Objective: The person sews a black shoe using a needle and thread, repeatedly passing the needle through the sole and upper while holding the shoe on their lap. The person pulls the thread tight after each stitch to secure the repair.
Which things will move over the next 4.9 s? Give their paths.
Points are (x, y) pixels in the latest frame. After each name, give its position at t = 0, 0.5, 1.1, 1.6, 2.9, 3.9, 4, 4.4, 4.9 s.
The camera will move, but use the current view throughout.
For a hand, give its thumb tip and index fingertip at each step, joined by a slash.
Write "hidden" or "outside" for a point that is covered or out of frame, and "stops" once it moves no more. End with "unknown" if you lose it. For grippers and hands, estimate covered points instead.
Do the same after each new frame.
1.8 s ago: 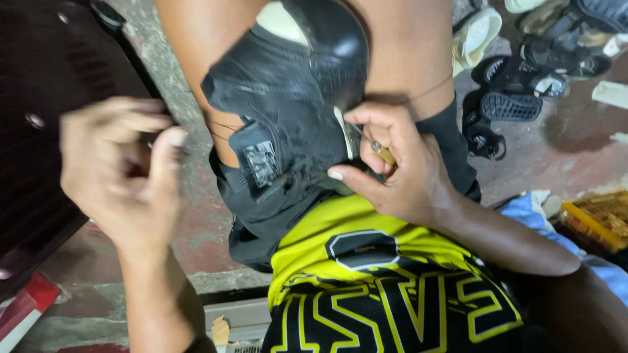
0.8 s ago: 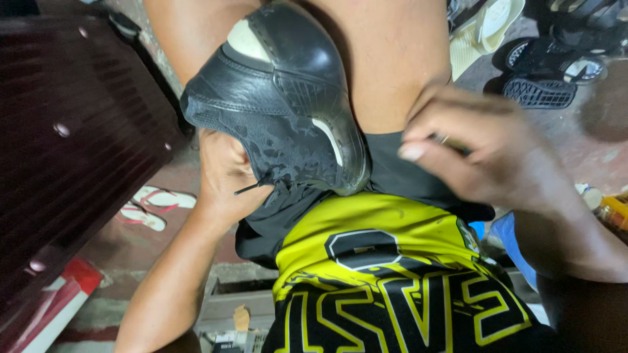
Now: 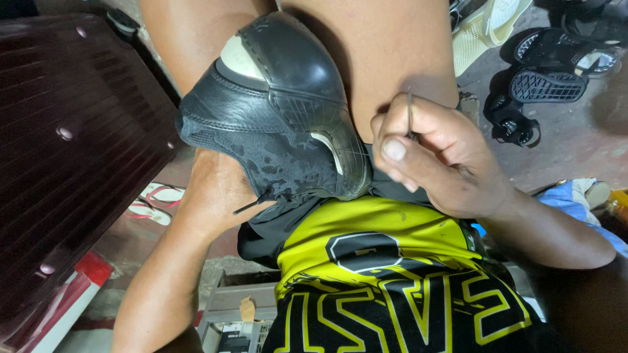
black sneaker: (280, 110) (279, 114) (252, 113) (243, 120) (275, 105) (300, 95) (300, 94) (324, 95) (297, 95)
wooden-handled sewing awl: (410, 129) (474, 131) (481, 86) (336, 149) hidden (385, 131) (384, 134) (414, 129) (360, 129)
thin black thread: (365, 151) hidden hidden (326, 147) (214, 135) hidden hidden hidden (203, 130)
left hand: (284, 192)/(275, 137) (265, 198)/(261, 149) (271, 174)/(273, 159) (265, 170)/(269, 154) (306, 154)/(306, 140) (296, 161)/(283, 140) (293, 162)/(287, 144) (233, 148)/(239, 154) (294, 157)/(290, 151)
right hand: (389, 142)/(399, 161) (485, 89)/(462, 120) (486, 94)/(465, 70) (372, 155)/(344, 138) (367, 154)/(351, 131) (368, 136)/(378, 128) (369, 135)/(380, 129) (389, 132)/(394, 124) (369, 135)/(377, 126)

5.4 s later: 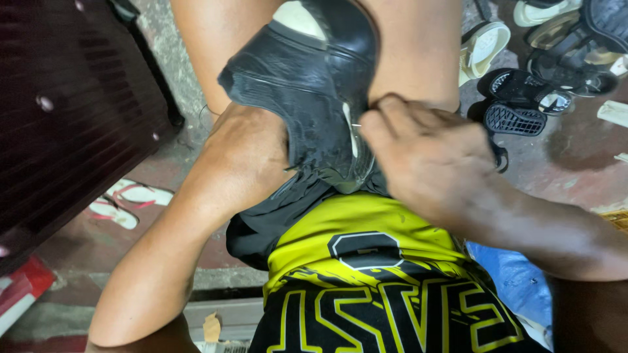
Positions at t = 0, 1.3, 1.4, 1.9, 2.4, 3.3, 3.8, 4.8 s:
black sneaker: (306, 90) (292, 85) (290, 83) (267, 94) (262, 93) (274, 83) (283, 87) (296, 92)
wooden-handled sewing awl: (358, 126) (415, 126) (404, 127) (403, 155) (356, 169) (382, 163) (382, 158) (382, 150)
thin black thread: (209, 111) (388, 126) (400, 127) (321, 155) (317, 152) (330, 161) (410, 96) (233, 115)
left hand: (285, 159)/(277, 148) (389, 170)/(381, 148) (380, 146)/(384, 121) (272, 148)/(273, 136) (269, 155)/(268, 140) (344, 184)/(349, 105) (356, 176)/(346, 88) (268, 163)/(267, 143)
right hand: (380, 145)/(381, 131) (421, 130)/(462, 132) (413, 138)/(448, 135) (376, 154)/(360, 124) (353, 156)/(352, 148) (341, 175)/(348, 162) (569, 43)/(588, 12) (328, 175)/(352, 110)

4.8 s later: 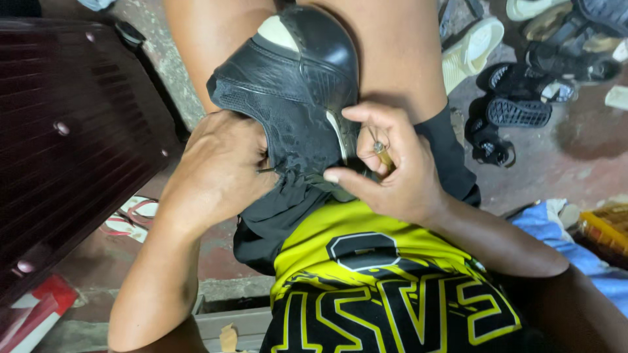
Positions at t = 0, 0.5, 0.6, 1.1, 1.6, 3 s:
black sneaker: (292, 100) (290, 100) (289, 98) (290, 109) (288, 106) (226, 143)
wooden-handled sewing awl: (380, 150) (374, 149) (375, 148) (394, 135) (363, 125) (320, 181)
thin black thread: (234, 127) (180, 137) (206, 139) hidden hidden (298, 168)
left hand: (271, 170)/(268, 151) (128, 122)/(114, 163) (154, 128)/(133, 148) (274, 188)/(273, 160) (283, 171)/(287, 141) (214, 190)/(183, 133)
right hand: (329, 179)/(348, 114) (326, 168)/(347, 118) (329, 173)/(352, 122) (392, 161)/(387, 108) (359, 136)/(357, 104) (313, 160)/(299, 146)

